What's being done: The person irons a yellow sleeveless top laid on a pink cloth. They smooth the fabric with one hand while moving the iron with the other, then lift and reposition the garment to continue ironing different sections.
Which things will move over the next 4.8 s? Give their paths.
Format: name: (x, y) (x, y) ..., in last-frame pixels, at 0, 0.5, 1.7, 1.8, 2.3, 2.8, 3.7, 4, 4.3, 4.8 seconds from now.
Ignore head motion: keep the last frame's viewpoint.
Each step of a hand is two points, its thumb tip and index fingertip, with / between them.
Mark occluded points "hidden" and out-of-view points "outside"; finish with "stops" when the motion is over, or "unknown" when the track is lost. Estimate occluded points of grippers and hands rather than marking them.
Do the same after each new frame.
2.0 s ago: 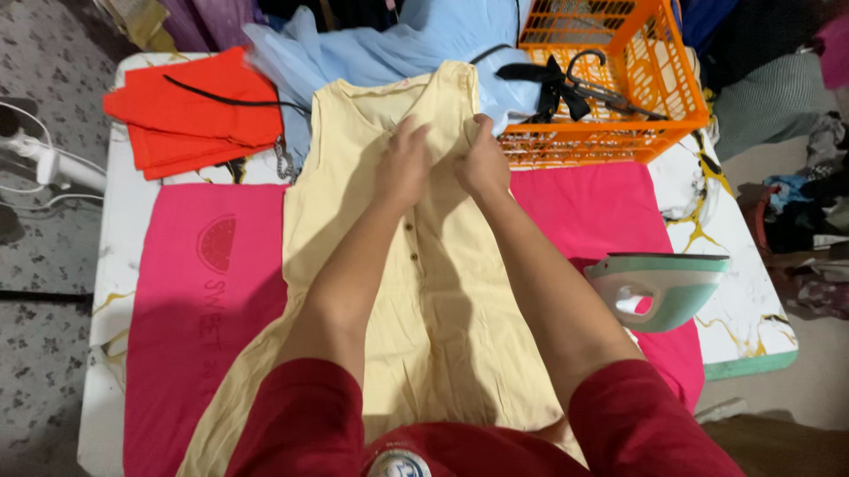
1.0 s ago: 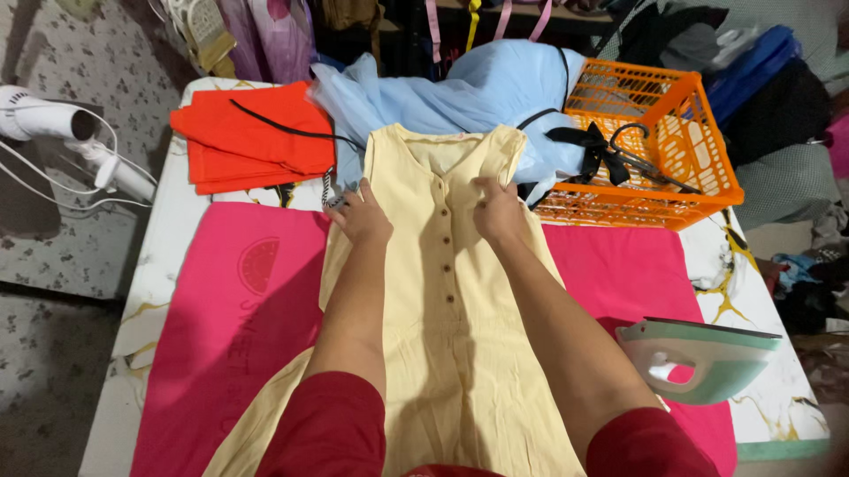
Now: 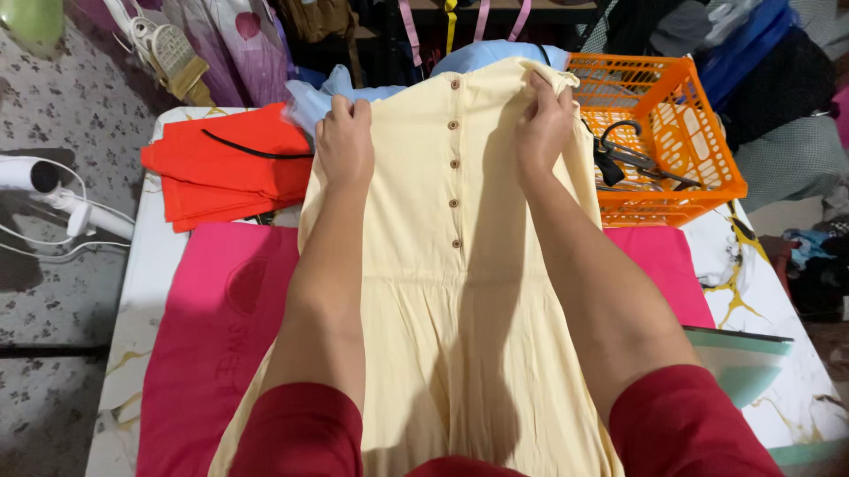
yellow sleeveless buttoned garment: (458, 278) (447, 307) (435, 392) (435, 397) (430, 405) (433, 406) (470, 405) (466, 392) (460, 398) (461, 382)
left hand: (359, 123)/(362, 117) (379, 196)/(366, 172) outside outside outside/(441, 435) outside/(427, 437) outside outside/(628, 472) (603, 436)/(620, 413) (585, 378)/(593, 366)
right hand: (534, 109)/(531, 79) (490, 159)/(509, 132) outside outside outside outside/(518, 444) outside outside outside (588, 451)/(600, 423)

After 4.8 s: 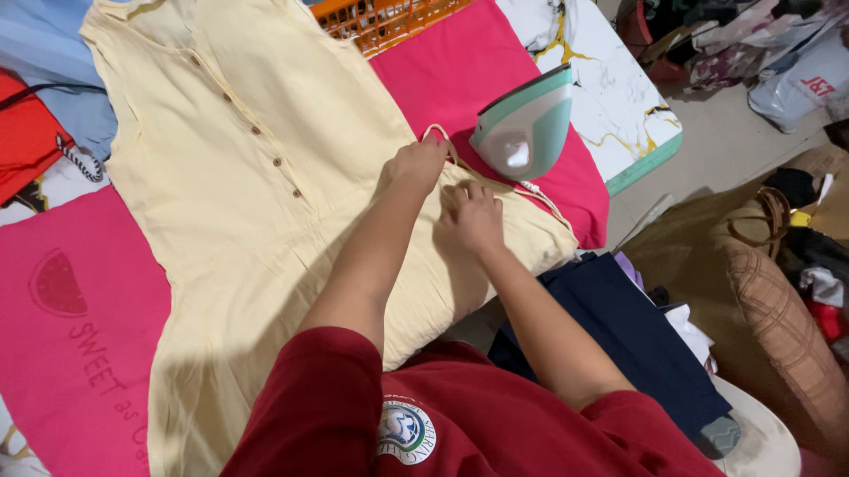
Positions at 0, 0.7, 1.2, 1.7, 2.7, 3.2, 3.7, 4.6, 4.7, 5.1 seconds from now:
yellow sleeveless buttoned garment: (316, 221) (276, 233) (282, 235) (271, 239) (286, 258) (295, 264) (297, 260) (309, 225) stops
mint green and white iron: (527, 129) (527, 129) (527, 129) (527, 129) (527, 129) (527, 129) (527, 129) (527, 129) (526, 107) (524, 99)
left hand: (430, 163)/(435, 149) (213, 308)/(193, 288) (135, 288)/(120, 297) (156, 275)/(112, 262) (310, 391)/(302, 387) (335, 417)/(333, 413) (343, 428)/(333, 415) (451, 268)/(459, 244) (455, 261)/(464, 230) (397, 227)/(397, 197)
right hand: (446, 219)/(449, 193) (305, 290)/(299, 255) (222, 361)/(200, 338) (273, 274)/(259, 239) (351, 320)/(337, 288) (398, 361)/(384, 350) (405, 336)/(408, 322) (520, 171)/(562, 155) (520, 151)/(546, 141) (524, 117)/(560, 104)

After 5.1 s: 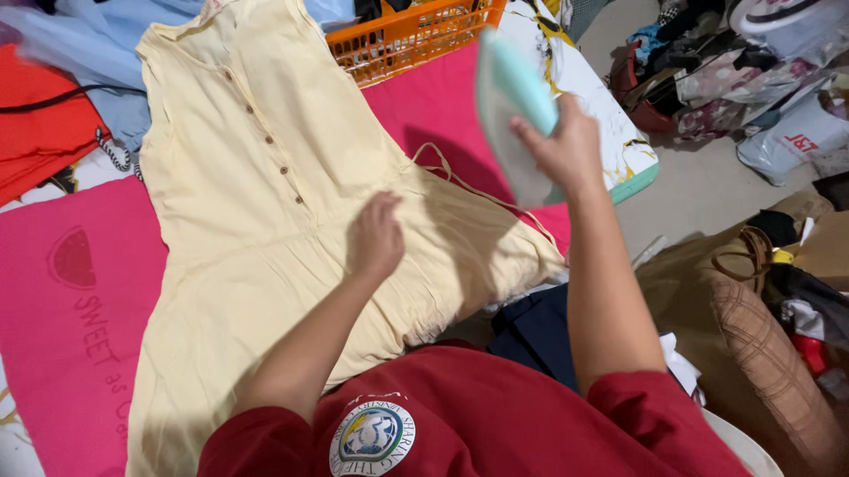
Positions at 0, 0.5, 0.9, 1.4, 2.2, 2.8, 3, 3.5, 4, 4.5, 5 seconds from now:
mint green and white iron: (520, 119) (418, 229) (429, 225) (440, 224) (432, 226) (413, 213) (422, 230) (419, 212) (414, 205) (426, 219) (428, 221)
left hand: (396, 227)/(398, 199) (363, 237)/(350, 207) (376, 237)/(363, 207) (383, 249)/(390, 233) (377, 242)/(350, 211) (375, 241)/(348, 209) (376, 238)/(349, 206) (378, 235)/(352, 201) stops
right hand: (515, 126)/(548, 118) (399, 219)/(402, 185) (409, 205)/(413, 173) (420, 205)/(425, 175) (407, 211)/(403, 178) (391, 191)/(396, 160) (397, 205)/(400, 172) (394, 188)/(397, 156) (393, 183)/(397, 151) (409, 196)/(413, 163) (407, 197)/(414, 165)

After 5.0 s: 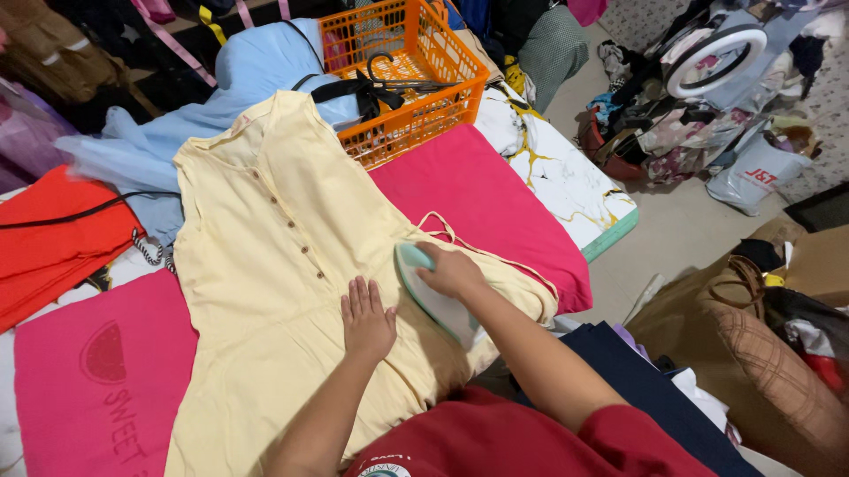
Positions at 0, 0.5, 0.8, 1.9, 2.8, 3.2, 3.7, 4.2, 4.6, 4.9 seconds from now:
mint green and white iron: (435, 291) (462, 303) (507, 332) (523, 328) (464, 284) (451, 285) (483, 302) (522, 329) (530, 325) (527, 320)
left hand: (391, 308)/(369, 281) (389, 300)/(377, 274) (424, 258)/(431, 244) (507, 257)/(512, 253) (428, 235)/(437, 226) (413, 304)/(401, 274) (416, 301)/(409, 270) (429, 302)/(433, 270) stops
right hand: (416, 271)/(419, 243) (443, 285)/(443, 257) (491, 314)/(491, 285) (512, 322)/(507, 288) (455, 270)/(456, 242) (439, 267)/(444, 239) (474, 283)/(481, 254) (506, 305)/(514, 274) (516, 300)/(524, 270) (517, 297)/(526, 269)

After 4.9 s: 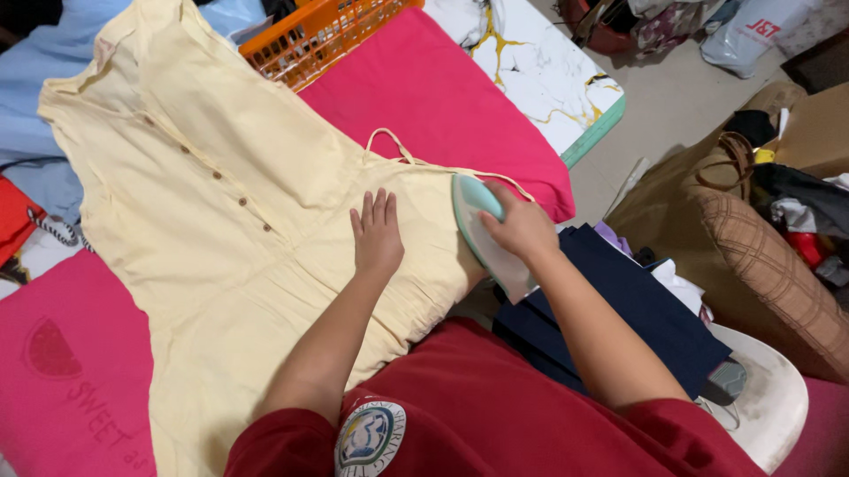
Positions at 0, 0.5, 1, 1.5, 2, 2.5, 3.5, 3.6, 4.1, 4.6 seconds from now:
yellow sleeveless buttoned garment: (289, 249) (289, 249) (289, 249) (289, 249) (289, 249) (289, 249) (289, 249) (289, 249) (289, 249) (275, 268)
mint green and white iron: (491, 235) (511, 245) (541, 241) (492, 239) (489, 222) (500, 231) (364, 288) (377, 309) (358, 310) (336, 301)
left hand: (387, 232)/(389, 194) (389, 230)/(391, 193) (390, 229)/(392, 193) (392, 228)/(393, 192) (392, 231)/(393, 194) (394, 230)/(395, 195) (309, 321)/(284, 290) (309, 337)/(292, 302) (326, 367)/(332, 359) (362, 385)/(365, 371)
right hand: (477, 212)/(485, 177) (501, 226)/(512, 191) (535, 215)/(549, 187) (478, 221)/(480, 183) (469, 205)/(462, 170) (483, 212)/(488, 174) (341, 282)/(324, 246) (356, 302)/(335, 267) (331, 306)/(314, 271) (319, 295)/(306, 255)

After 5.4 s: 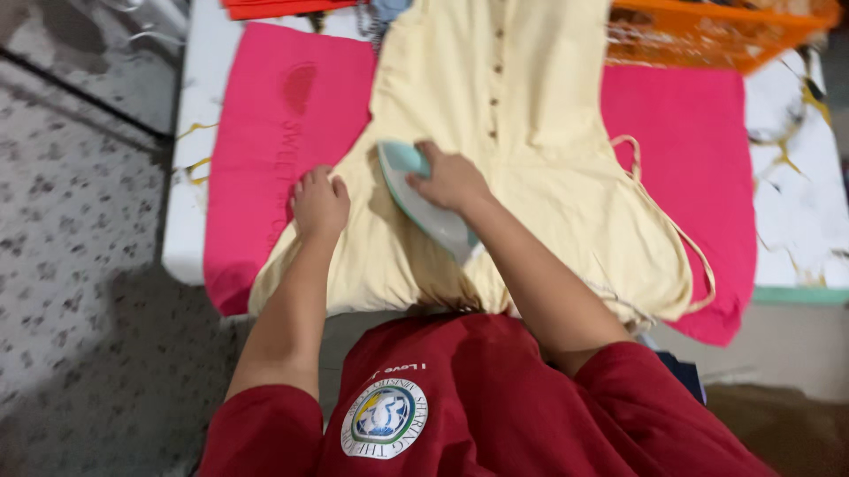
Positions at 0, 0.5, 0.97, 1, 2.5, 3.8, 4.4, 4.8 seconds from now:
yellow sleeveless buttoned garment: (491, 164) (487, 162) (468, 170) (468, 171) (452, 185) (477, 169) (480, 175) (485, 174)
mint green and white iron: (424, 199) (414, 224) (396, 243) (390, 245) (338, 288) (395, 231) (401, 224) (410, 233)
left hand: (337, 178)/(326, 168) (313, 187)/(310, 202) (281, 200)/(280, 221) (276, 202)/(278, 225) (246, 246)/(249, 261) (305, 196)/(302, 206) (326, 190)/(315, 199) (325, 187)/(316, 197)
right hand: (408, 181)/(420, 144) (389, 208)/(379, 171) (375, 250)/(355, 216) (371, 255)/(351, 221) (319, 296)/(287, 266) (368, 208)/(370, 171) (381, 204)/(389, 170) (392, 214)/(396, 180)

